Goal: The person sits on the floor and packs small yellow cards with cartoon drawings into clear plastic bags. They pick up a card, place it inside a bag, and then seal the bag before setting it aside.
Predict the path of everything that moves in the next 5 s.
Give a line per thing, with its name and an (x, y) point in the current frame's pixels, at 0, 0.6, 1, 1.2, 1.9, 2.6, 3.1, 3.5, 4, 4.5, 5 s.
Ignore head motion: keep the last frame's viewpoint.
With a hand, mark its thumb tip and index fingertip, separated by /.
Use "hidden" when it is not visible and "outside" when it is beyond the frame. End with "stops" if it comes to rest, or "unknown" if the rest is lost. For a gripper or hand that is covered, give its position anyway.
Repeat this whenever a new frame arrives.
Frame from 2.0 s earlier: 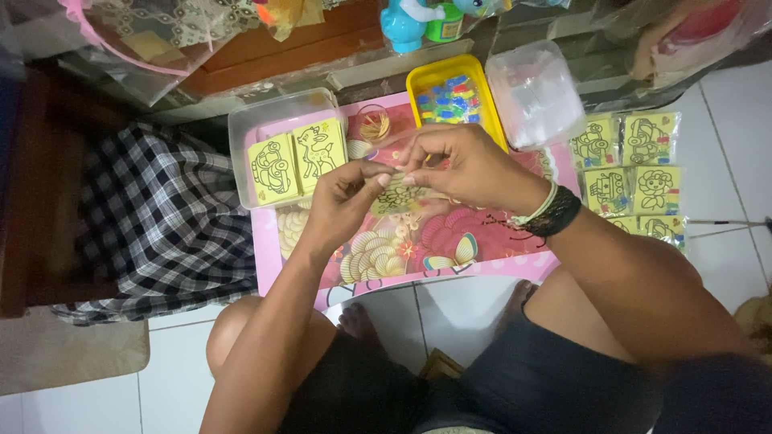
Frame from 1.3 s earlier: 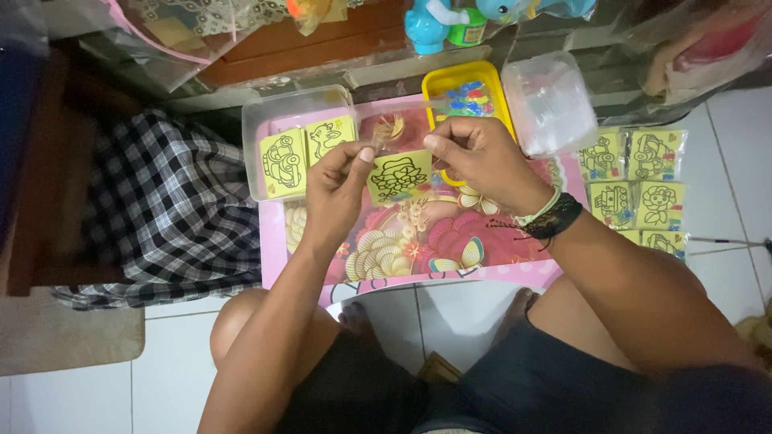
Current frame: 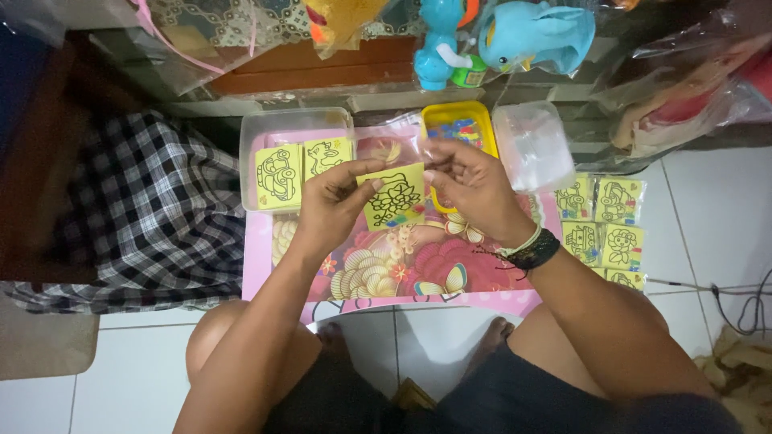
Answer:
bagged yellow grape card: (394, 197) (392, 198) (392, 200) (394, 203) (395, 185) (503, 186) outside (652, 211) (582, 191) (583, 199) (583, 199)
left hand: (387, 185)/(391, 163) (374, 194)/(378, 176) (375, 186)/(373, 182) (374, 185)/(373, 183) (370, 181)/(367, 177) (454, 192)/(446, 181) (478, 201)/(475, 192) (452, 193)/(449, 186) (428, 186)/(429, 184) (426, 186)/(426, 187) (392, 183)/(390, 176)
right hand: (426, 174)/(422, 142) (424, 184)/(416, 166) (418, 177)/(422, 176) (423, 172)/(425, 172) (423, 175)/(426, 169) (510, 182)/(517, 176) (760, 185)/outside (639, 210)/(642, 216) (587, 199)/(582, 201) (586, 202)/(593, 210) (600, 156)/(600, 162)

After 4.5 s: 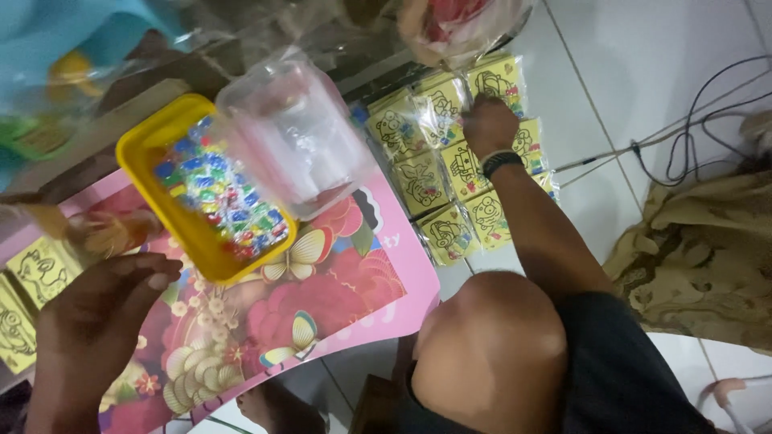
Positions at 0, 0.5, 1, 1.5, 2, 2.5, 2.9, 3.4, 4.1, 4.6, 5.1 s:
clear plastic bag: hidden hidden hidden (320, 125) (289, 172) outside outside outside outside (46, 427) (45, 402)
left hand: (165, 277)/(172, 271) (95, 315)/(91, 301) (77, 384)/(76, 366) (56, 387)/(54, 373) (68, 370)/(68, 357) outside outside/(68, 405) (79, 400)/(68, 395) outside/(39, 375) (84, 398)/(13, 356) (66, 410)/outside
right hand: (462, 108)/(474, 114) (364, 138)/(380, 136) (326, 164)/(339, 157) (307, 124)/(343, 98) (283, 123)/(274, 127) outside/(95, 421) (0, 425)/(19, 407) outside outside outside (71, 387)/(32, 338)

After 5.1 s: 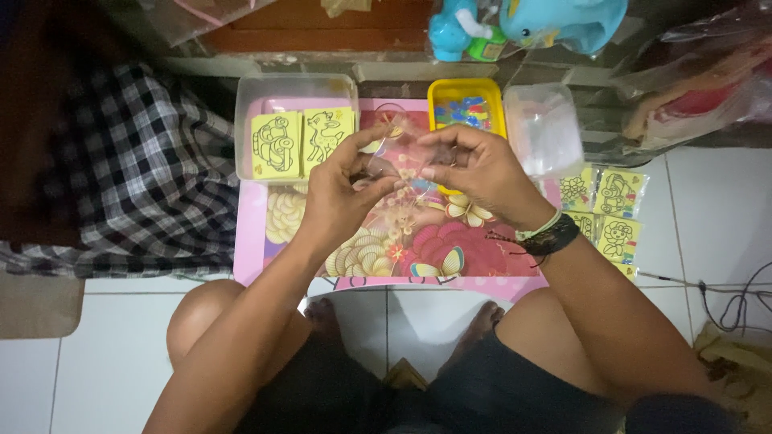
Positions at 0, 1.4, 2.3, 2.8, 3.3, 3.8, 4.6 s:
clear plastic bag: (396, 175) (328, 218) (282, 160) (388, 192) (405, 194) (395, 187) (410, 183)
yellow deer card: (327, 135) (327, 135) (355, 119) (438, 119) (441, 152) (432, 164) (415, 178)
left hand: (402, 186)/(386, 129) (312, 223)/(318, 209) (264, 198)/(259, 178) (382, 203)/(377, 190) (403, 199)/(406, 166) (390, 197)/(394, 151) (407, 203)/(408, 162)
right hand: (423, 173)/(423, 136) (347, 158)/(338, 141) (371, 118)/(372, 104) (466, 132)/(472, 140) (477, 156)/(490, 168) (467, 162)/(482, 177) (447, 158)/(450, 147)

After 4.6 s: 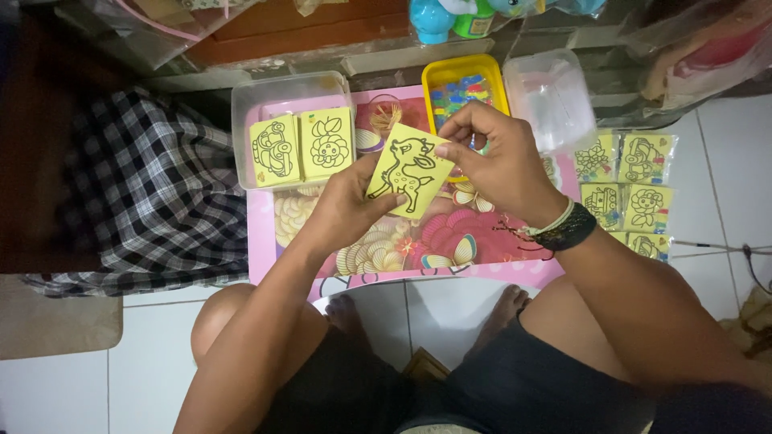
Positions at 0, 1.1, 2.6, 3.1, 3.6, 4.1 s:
clear plastic bag: (404, 177) (399, 170) (369, 154) (395, 160) (404, 168) (406, 173)
yellow deer card: (409, 171) (395, 176) (367, 160) (392, 166) (401, 172) (404, 178)
strip of colored sand packets: hidden hidden (478, 95) (465, 147) (454, 132) (439, 152)
left hand: (404, 198)/(401, 155) (398, 182)/(391, 153) (366, 159)/(354, 155) (381, 176)/(376, 148) (392, 183)/(392, 151) (397, 189)/(399, 158)
right hand: (440, 147)/(441, 136) (429, 164)/(431, 157) (486, 93)/(477, 90) (458, 162)/(459, 159) (469, 120)/(468, 116) (451, 144)/(449, 139)

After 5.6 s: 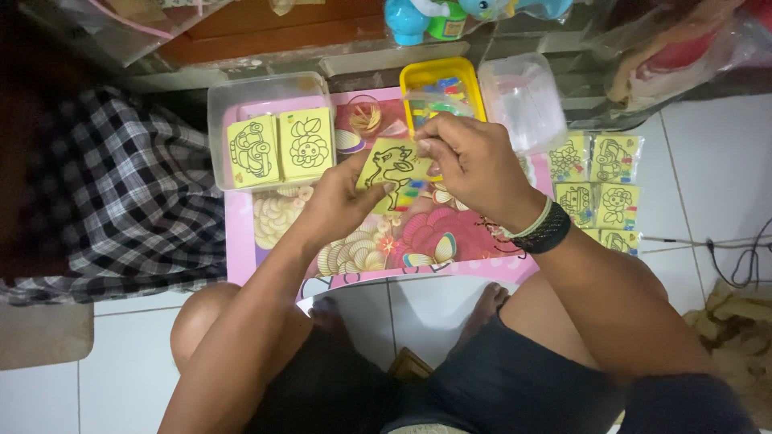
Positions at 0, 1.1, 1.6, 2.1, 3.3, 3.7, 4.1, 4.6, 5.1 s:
clear plastic bag: (399, 170) (279, 131) (282, 125) (300, 124) (386, 164) (396, 178) (399, 179) (403, 192) (396, 191)
yellow deer card: (397, 175) (278, 139) (282, 133) (300, 131) (385, 168) (395, 180) (398, 182) (403, 195) (393, 197)
strip of colored sand packets: (411, 190) (296, 157) (295, 151) hidden (402, 180) (408, 192) (409, 192) (417, 210) (413, 212)
small wooden stick: hidden hidden hidden hidden (433, 130) (421, 159) (428, 163) (422, 174) hidden
left hand: (393, 188)/(395, 167) (274, 154)/(270, 131) (271, 149)/(271, 127) (291, 145)/(293, 127) (374, 184)/(374, 167) (377, 196)/(386, 171) (381, 197)/(389, 175) (398, 205)/(402, 195) (388, 182)/(390, 183)
right hand: (423, 143)/(414, 145) (370, 108)/(366, 111) (371, 103)/(374, 104) (393, 92)/(399, 94) (453, 136)/(459, 135) (444, 155)/(443, 155) (448, 152)/(450, 154) (426, 170)/(426, 170) (426, 138)/(422, 119)

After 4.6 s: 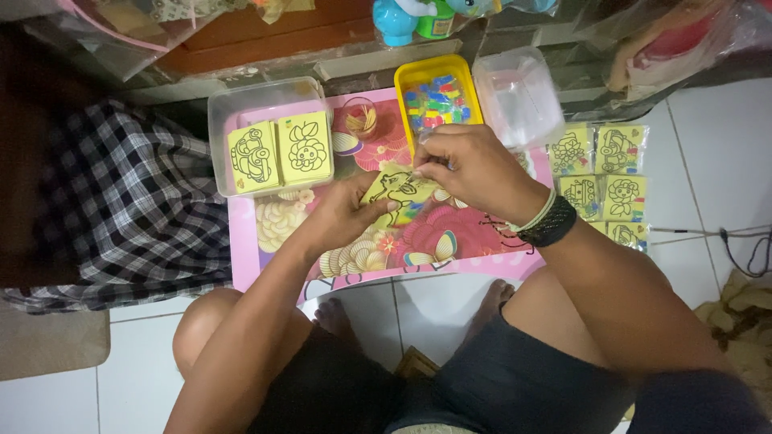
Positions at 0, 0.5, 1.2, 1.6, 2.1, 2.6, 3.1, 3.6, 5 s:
clear plastic bag: (397, 193) (388, 193) (392, 193) (391, 193) (395, 188) (387, 170) (385, 179) (384, 176) (372, 179)
yellow deer card: (397, 197) (388, 199) (391, 198) (390, 197) (395, 192) (387, 173) (385, 183) (384, 180) (372, 181)
strip of colored sand packets: (411, 211) (408, 213) (413, 212) (412, 211) (414, 196) (416, 182) (412, 189) (410, 188) (399, 190)
left hand: (393, 207)/(397, 196) (382, 184)/(385, 185) (381, 186)/(384, 184) (379, 185)/(380, 187) (385, 179)/(389, 155) (363, 163)/(349, 178) (364, 156)/(375, 148) (356, 156)/(330, 107) (366, 163)/(363, 136)
right hand: (418, 170)/(417, 171) (415, 139)/(410, 120) (398, 162)/(394, 154) (394, 165)/(390, 165) (401, 164)/(402, 172) (423, 140)/(427, 93) (403, 146)/(396, 151) (403, 135)/(400, 155) (397, 154)/(386, 134)

